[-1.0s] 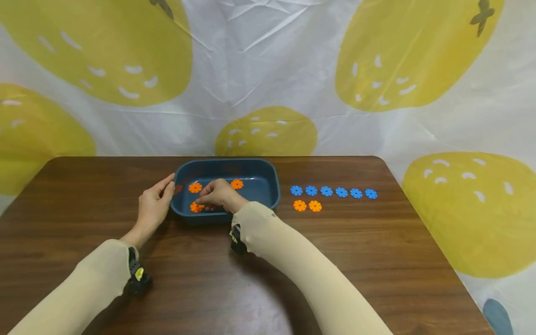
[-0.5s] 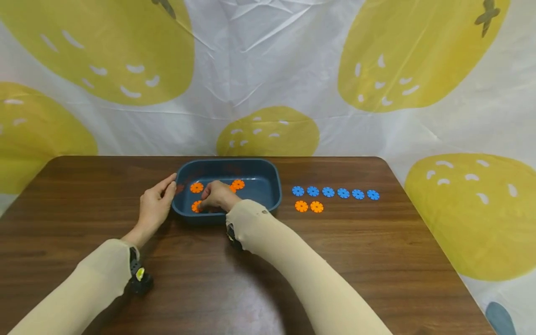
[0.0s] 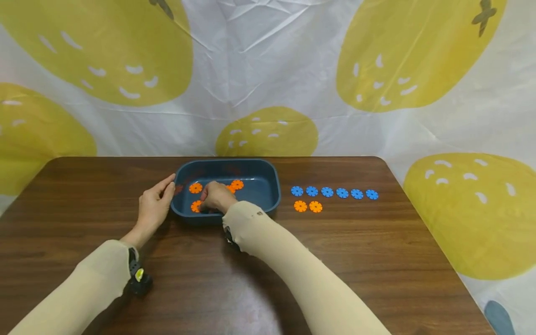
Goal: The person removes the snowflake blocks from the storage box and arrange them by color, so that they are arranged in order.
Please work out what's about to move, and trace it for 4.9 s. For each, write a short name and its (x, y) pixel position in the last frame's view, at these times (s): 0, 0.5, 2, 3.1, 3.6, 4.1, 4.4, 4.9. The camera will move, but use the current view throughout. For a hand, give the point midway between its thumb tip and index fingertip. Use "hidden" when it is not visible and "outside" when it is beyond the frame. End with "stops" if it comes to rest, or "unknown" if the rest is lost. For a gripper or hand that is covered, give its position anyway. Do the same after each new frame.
orange snowflake block: (196, 207) (196, 204) (272, 176) (332, 204) stops
right hand: (209, 205) (209, 203) (280, 178) (336, 204) (337, 206) (337, 207) (337, 204) (272, 174)

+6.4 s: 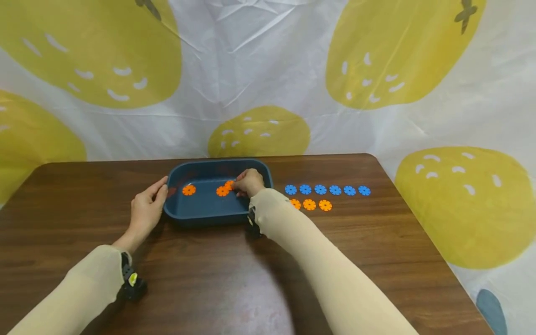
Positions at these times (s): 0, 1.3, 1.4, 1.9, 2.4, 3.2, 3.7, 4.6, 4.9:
orange snowflake block: (230, 185) (232, 185) (232, 185) (231, 185) (223, 183) (224, 184) (254, 182) (333, 190) (341, 198)
right hand: (239, 184) (240, 186) (241, 186) (240, 186) (232, 185) (234, 184) (263, 181) (336, 189) (343, 196)

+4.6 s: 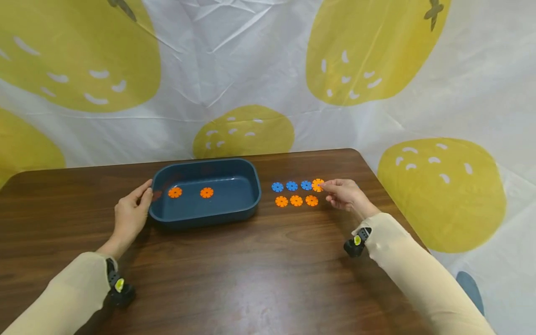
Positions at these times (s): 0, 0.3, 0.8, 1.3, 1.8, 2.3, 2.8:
orange snowflake block: (318, 185) (326, 193) (327, 198) stops
right hand: (321, 185) (329, 191) (330, 198) (331, 199) (331, 199) (328, 191) (262, 168)

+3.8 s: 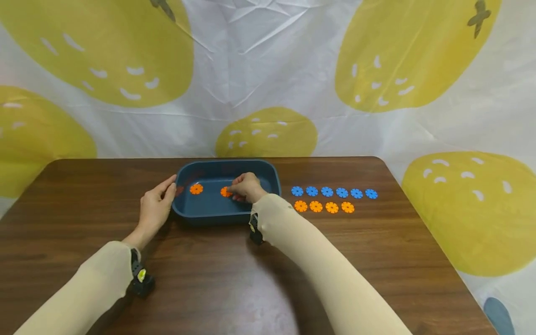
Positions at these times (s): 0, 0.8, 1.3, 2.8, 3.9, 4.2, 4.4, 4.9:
orange snowflake block: (226, 192) (226, 192) (225, 193) (226, 192) (225, 187) (227, 183) (233, 178) (271, 171)
right hand: (235, 187) (236, 191) (237, 191) (234, 191) (234, 188) (235, 184) (241, 180) (276, 173)

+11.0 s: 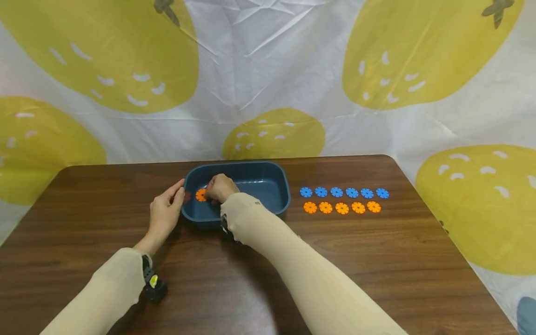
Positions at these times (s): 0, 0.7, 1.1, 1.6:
orange snowflake block: (201, 195) (203, 184) (218, 179) (259, 171)
right hand: (214, 193) (215, 186) (229, 181) (268, 173)

